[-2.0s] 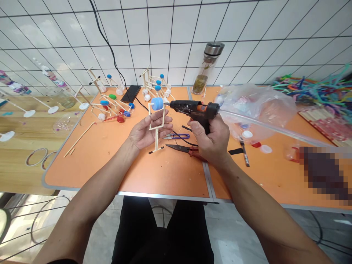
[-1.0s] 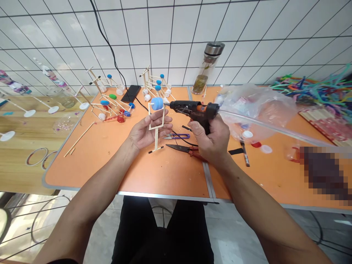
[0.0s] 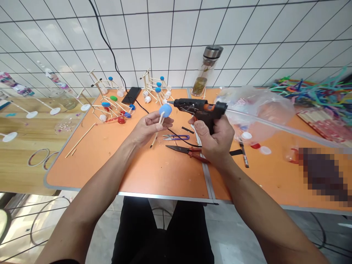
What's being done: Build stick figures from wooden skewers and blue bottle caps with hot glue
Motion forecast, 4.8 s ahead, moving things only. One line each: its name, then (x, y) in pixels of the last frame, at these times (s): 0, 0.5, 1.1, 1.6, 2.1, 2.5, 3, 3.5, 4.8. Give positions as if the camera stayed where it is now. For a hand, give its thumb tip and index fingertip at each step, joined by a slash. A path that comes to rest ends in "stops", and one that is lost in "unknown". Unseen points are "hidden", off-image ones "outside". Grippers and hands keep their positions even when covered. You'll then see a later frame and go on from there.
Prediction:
wooden skewer figure with blue cap wheel: (159, 127) (154, 119) (155, 120) (155, 120) (155, 120) (153, 118) (153, 121) (158, 128) (158, 129)
black hot glue gun: (202, 111) (205, 110) (203, 110) (203, 110) (203, 110) (213, 106) (205, 110) (199, 113) (197, 113)
left hand: (165, 125)/(168, 116) (164, 124)/(160, 105) (167, 126)/(162, 107) (167, 126)/(162, 106) (167, 128)/(162, 107) (164, 127)/(159, 105) (150, 110)/(158, 106) (150, 112)/(168, 114) (152, 113)/(169, 114)
right hand: (195, 122)/(194, 117) (197, 122)/(197, 115) (195, 123)/(195, 117) (195, 122)/(195, 116) (196, 121)/(195, 118) (206, 117)/(203, 115) (196, 122)/(196, 115) (191, 123)/(191, 118) (192, 123)/(191, 119)

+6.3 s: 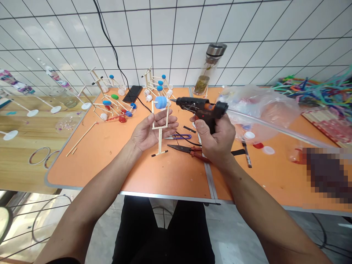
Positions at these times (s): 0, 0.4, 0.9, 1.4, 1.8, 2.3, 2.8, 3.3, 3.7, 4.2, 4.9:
left hand: (155, 107)/(170, 110) (153, 106)/(168, 108) (153, 108)/(167, 109) (154, 108)/(167, 110) (152, 108)/(166, 111) (150, 107)/(166, 109) (152, 108)/(167, 109) (154, 112)/(168, 114) (154, 113)/(168, 114) (153, 115)/(169, 114) (149, 107)/(167, 113)
right hand: (196, 121)/(197, 115) (199, 113)/(200, 110) (192, 116)/(193, 116) (193, 117)/(193, 113) (197, 116)/(199, 110) (194, 119)/(194, 112) (195, 118)/(195, 119) (196, 118)/(199, 110) (197, 117)/(198, 109) (196, 119)/(197, 109) (197, 115)/(198, 112)

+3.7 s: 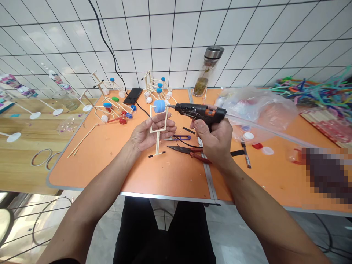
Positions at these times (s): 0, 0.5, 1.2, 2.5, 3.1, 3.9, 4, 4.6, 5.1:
wooden skewer figure with blue cap wheel: (158, 131) (159, 131) (156, 130) (157, 118) (159, 118) (161, 119) (160, 119) (151, 112) (148, 111)
black hot glue gun: (203, 114) (203, 115) (204, 113) (201, 114) (199, 115) (198, 115) (199, 114) (200, 116) (197, 123)
left hand: (153, 115)/(167, 116) (153, 117)/(168, 116) (148, 109)/(166, 114) (169, 120)/(160, 106) (168, 122)/(163, 105) (167, 124)/(165, 106) (167, 124)/(164, 106) (160, 118)/(151, 100) (159, 115)/(147, 98)
right hand: (194, 118)/(196, 110) (194, 120)/(196, 111) (195, 116)/(196, 113) (193, 118)/(197, 111) (191, 118)/(193, 112) (191, 119)/(194, 112) (191, 119)/(195, 112) (192, 121)/(197, 112) (188, 130)/(191, 119)

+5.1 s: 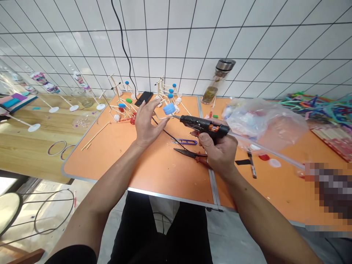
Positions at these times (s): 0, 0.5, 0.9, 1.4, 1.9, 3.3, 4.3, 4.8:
wooden skewer figure with blue cap wheel: (161, 114) (158, 116) (159, 119) (160, 120) (162, 122) (182, 120) (181, 123) (179, 123)
black hot glue gun: (207, 128) (211, 121) (202, 128) (199, 129) (189, 137) stops
left hand: (170, 118)/(161, 102) (162, 105)/(159, 103) (157, 101)/(163, 107) (156, 102)/(164, 109) (158, 103)/(170, 110) (166, 111)/(179, 125) (183, 124)/(177, 125) (180, 126)/(177, 127)
right hand: (199, 134)/(201, 124) (209, 113)/(210, 123) (195, 131)/(199, 130) (197, 132)/(198, 132) (187, 126)/(182, 124) (180, 121)/(180, 123) (182, 125)/(182, 128) (179, 126)/(179, 127)

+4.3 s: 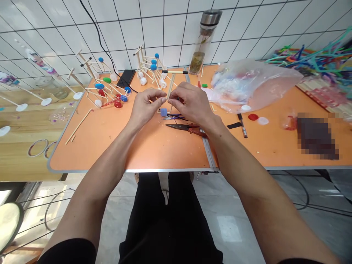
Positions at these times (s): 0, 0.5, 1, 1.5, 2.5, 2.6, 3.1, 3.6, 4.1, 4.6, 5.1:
wooden skewer figure with blue cap wheel: (168, 95) (166, 96) (148, 82) (138, 81) (134, 79) (133, 77) (133, 80) stops
left hand: (170, 95)/(164, 97) (167, 99)/(164, 100) (155, 83)/(148, 89) (145, 81)/(139, 87) (139, 81)/(136, 85) (140, 80)/(136, 85) (140, 80)/(136, 88) stops
right hand: (169, 97)/(170, 101) (167, 98)/(167, 101) (182, 86)/(179, 89) (167, 104)/(167, 109) (148, 137)/(153, 141) (148, 138)/(153, 141) (148, 137)/(153, 141) (148, 138)/(153, 142) (149, 140)/(152, 144) stops

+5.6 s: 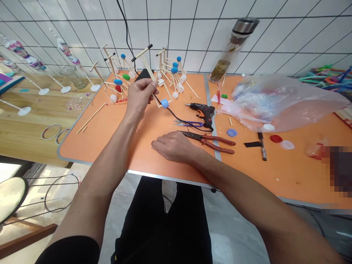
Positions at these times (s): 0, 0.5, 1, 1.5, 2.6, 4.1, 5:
black hot glue gun: (204, 111) (204, 111) (204, 111) (204, 111) (204, 111) (203, 90) (181, 107)
left hand: (162, 78)/(155, 87) (166, 75)/(160, 84) (165, 76)/(160, 85) (154, 83)/(152, 89) (152, 82)/(149, 89) (157, 78)/(150, 87) (161, 79)/(155, 89)
right hand: (157, 143)/(159, 148) (156, 144)/(160, 148) (157, 144)/(160, 148) (159, 142)/(160, 148) (217, 104)/(218, 100) (198, 103)/(205, 102) (173, 111)/(173, 111)

